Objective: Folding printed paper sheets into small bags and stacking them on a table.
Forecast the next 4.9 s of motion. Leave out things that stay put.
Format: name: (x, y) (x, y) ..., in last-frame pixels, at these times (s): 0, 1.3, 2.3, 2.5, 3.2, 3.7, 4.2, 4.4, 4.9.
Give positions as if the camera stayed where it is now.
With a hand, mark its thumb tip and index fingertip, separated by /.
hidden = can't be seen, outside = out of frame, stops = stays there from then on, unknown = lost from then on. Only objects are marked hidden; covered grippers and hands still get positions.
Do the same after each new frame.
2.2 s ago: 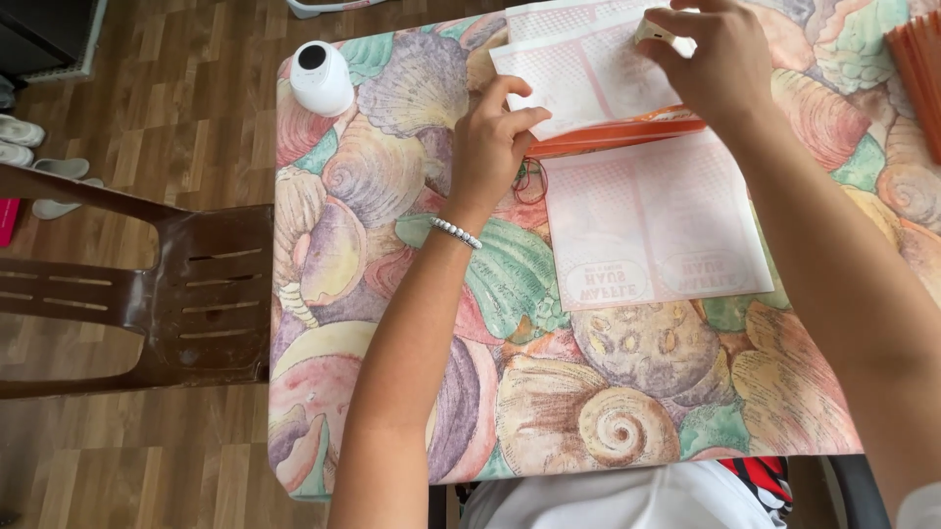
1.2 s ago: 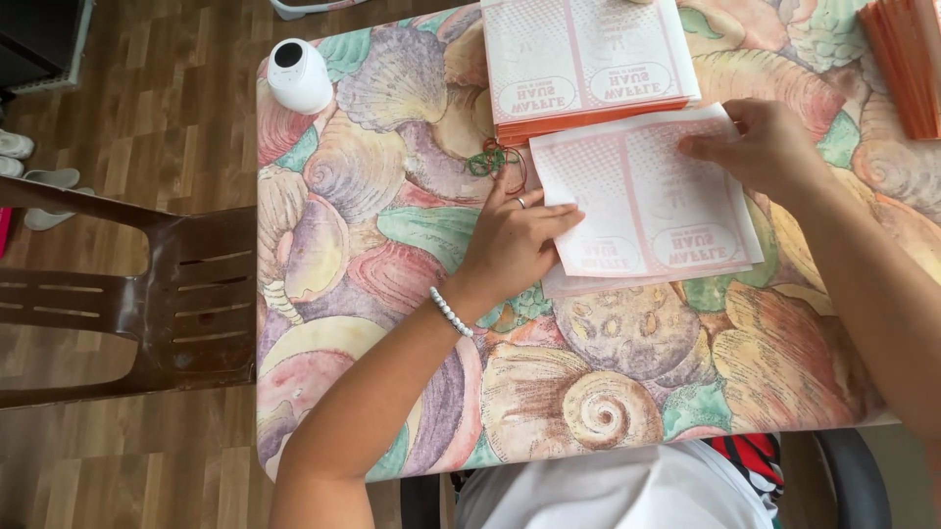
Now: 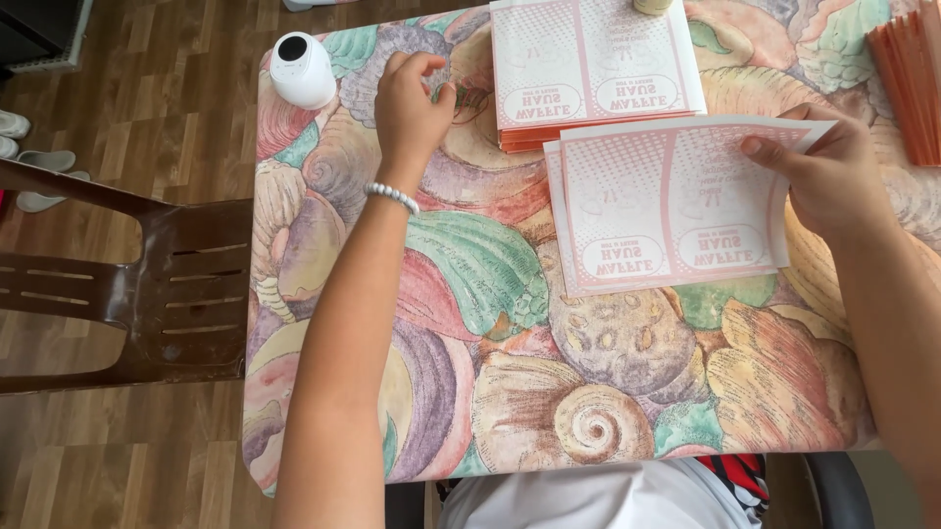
printed Waffle Haus paper sheet: (670, 198) (639, 167) (634, 167) (634, 168) (606, 182) (625, 320) (617, 307) stops
left hand: (445, 84)/(444, 67) (521, 168)/(525, 183) (521, 179)/(528, 188) (520, 178)/(530, 173) (518, 182)/(522, 189) (495, 243)/(494, 222) (516, 238)/(524, 232) (517, 239)/(523, 235) (525, 234)/(525, 233)
right hand: (749, 146)/(775, 146) (719, 175)/(769, 97) (699, 176)/(715, 163) (699, 174)/(715, 165) (603, 120)/(642, 131) (590, 220)/(595, 227) (580, 229)/(581, 226) (585, 229)/(583, 225) (608, 240)/(581, 234)

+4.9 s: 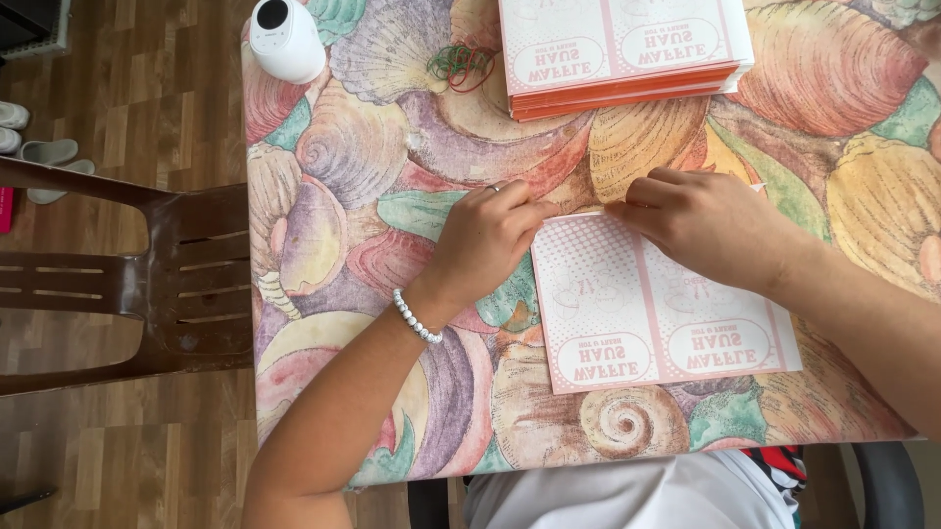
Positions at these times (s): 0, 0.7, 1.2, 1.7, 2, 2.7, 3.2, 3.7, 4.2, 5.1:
left hand: (548, 217)/(549, 215) (538, 218)/(527, 256) (544, 215)/(538, 243) (571, 241)/(589, 206) (567, 254)/(575, 218) (573, 237)/(600, 209) (580, 245)/(596, 241) (617, 248)/(619, 219) (620, 243)/(644, 203) (629, 240)/(662, 204)
right hand: (643, 218)/(611, 213) (646, 224)/(596, 212) (639, 224)/(578, 216) (636, 223)/(597, 214) (642, 224)/(626, 214) (647, 225)/(615, 213) (691, 219)/(648, 207) (715, 216)/(682, 207) (735, 208)/(737, 214) (765, 212)/(735, 210)

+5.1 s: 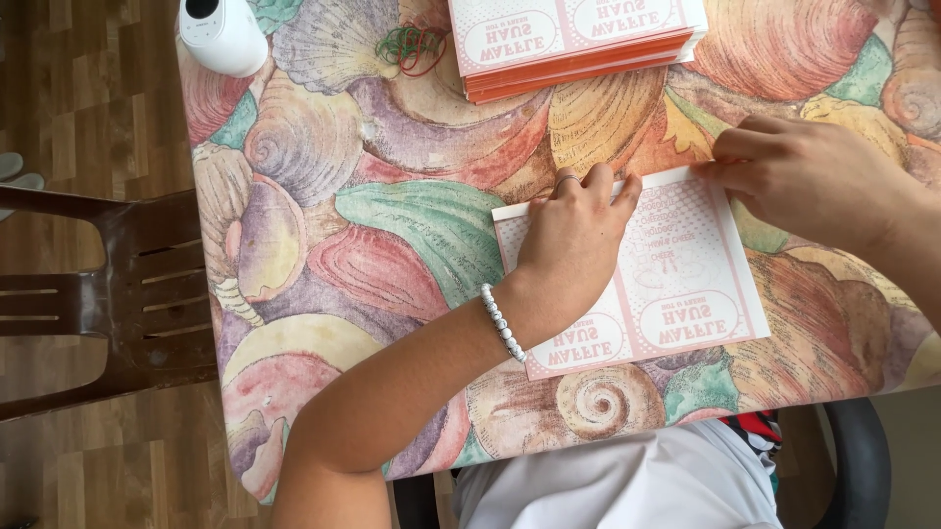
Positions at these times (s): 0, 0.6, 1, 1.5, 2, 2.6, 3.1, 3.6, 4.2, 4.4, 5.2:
printed Waffle Haus paper sheet: (623, 272) (622, 277) (626, 272) (630, 271) (667, 227) (808, 150) (758, 232) (763, 286) (741, 280) stops
left hand: (597, 217)/(628, 178) (532, 228)/(572, 191) (535, 229)/(567, 193) (629, 229)/(622, 169) (671, 185)/(668, 162) (683, 148)/(676, 149) (701, 191)/(660, 219) (684, 197)/(664, 175) (659, 230)/(655, 182) (663, 229)/(655, 178) (665, 230)/(645, 171)
right hand: (731, 180)/(701, 179) (721, 181)/(696, 178) (652, 192)/(651, 195) (721, 176)/(718, 184) (876, 79)/(858, 48) outside (739, 74)/(714, 88) (703, 138)/(696, 133) (660, 159)/(662, 149) stops

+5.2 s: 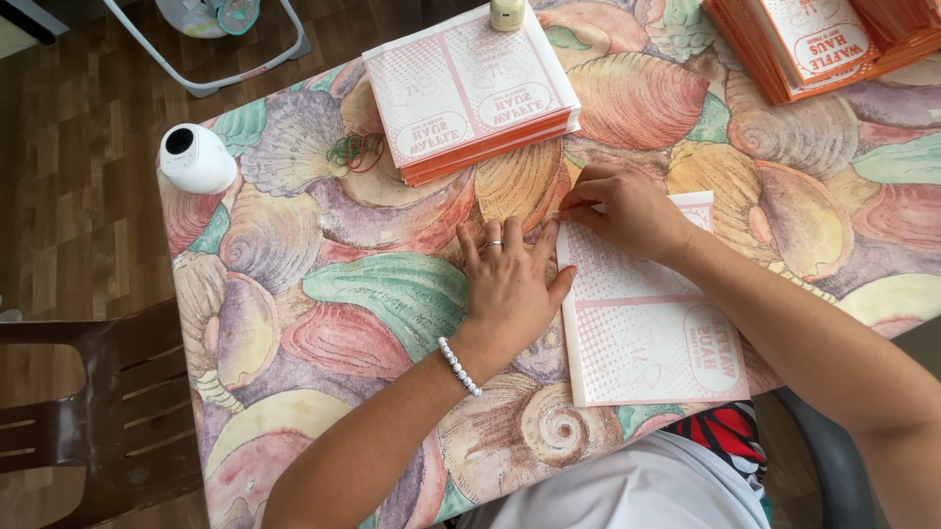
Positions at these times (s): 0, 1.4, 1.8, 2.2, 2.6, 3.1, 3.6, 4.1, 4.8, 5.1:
left hand: (573, 269)/(550, 225) (569, 270)/(551, 221) (570, 270)/(549, 219) (569, 266)/(581, 203) (580, 272)/(582, 214) (585, 271)/(593, 216) (590, 250)/(611, 214) (600, 249)/(617, 216) (609, 249)/(633, 211) (615, 243)/(638, 215)
right hand: (565, 214)/(565, 208) (590, 228)/(604, 240) (586, 228)/(592, 236) (614, 229)/(594, 230) (650, 228)/(612, 220) (656, 228)/(626, 224) (672, 232)/(650, 225) (703, 232)/(671, 228) (703, 231)/(664, 220) (703, 227)/(656, 216)

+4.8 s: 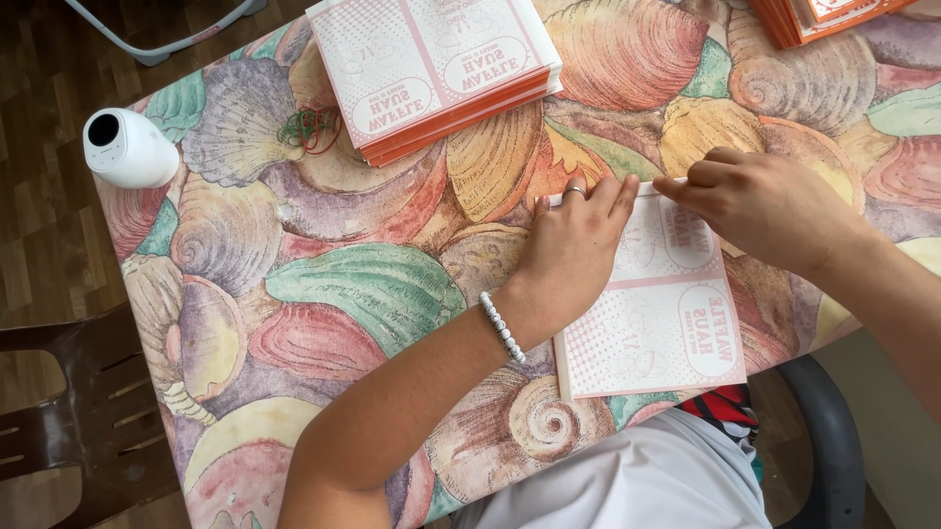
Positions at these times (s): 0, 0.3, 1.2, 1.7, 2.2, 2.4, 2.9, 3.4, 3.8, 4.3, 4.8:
printed Waffle Haus paper sheet: (643, 285) (642, 284) (643, 285) (626, 222) (652, 92) (640, 102) (633, 154) (587, 176) (626, 212) (652, 175) (636, 184)
left hand: (602, 228)/(628, 183) (608, 219)/(634, 187) (608, 218)/(608, 185) (570, 163)/(566, 151) (545, 116)/(542, 91) (545, 128)/(554, 121) (518, 110)/(518, 103) (527, 94)/(527, 84) (625, 138)/(602, 102) (609, 129)/(598, 92) (592, 122)/(584, 95)
right hand: (706, 201)/(663, 190) (706, 196)/(653, 185) (657, 164)/(645, 157) (664, 167)/(632, 107) (690, 94)/(692, 65) (685, 102)/(683, 72) (686, 117)/(679, 105) (740, 187)/(749, 15) (618, 163)/(637, 46) (652, 133)/(719, 12) (663, 142)/(697, 102)

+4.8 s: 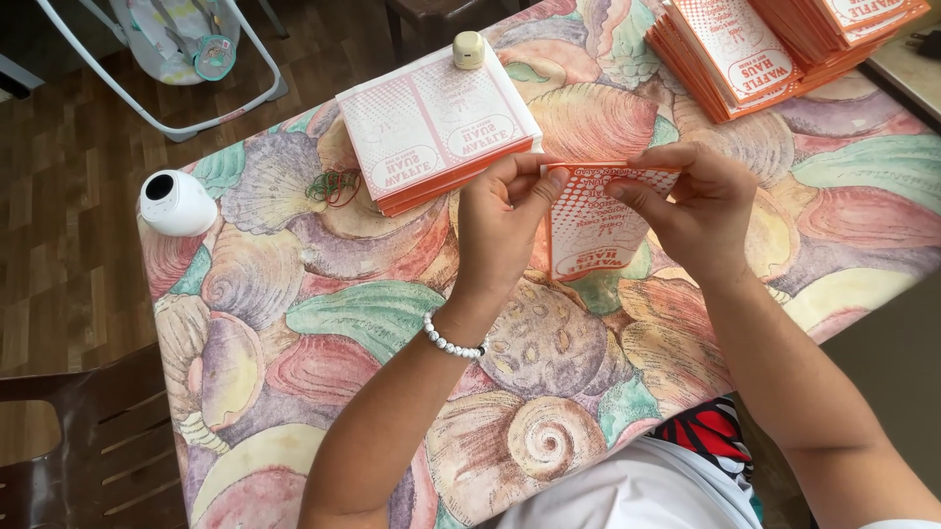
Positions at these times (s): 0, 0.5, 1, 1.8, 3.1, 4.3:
printed Waffle Haus paper sheet: (600, 217) (563, 206) (525, 243) (564, 225) (576, 226) (594, 199)
left hand: (561, 170)/(555, 152) (549, 154)/(565, 154) (541, 170)/(553, 166) (550, 149)/(558, 138) (563, 168)/(559, 160) (542, 193)/(538, 186)
right hand: (619, 188)/(640, 158) (594, 227)/(598, 200) (568, 275)/(578, 275) (617, 187)/(630, 152) (633, 197)/(641, 150) (549, 226)/(566, 219)

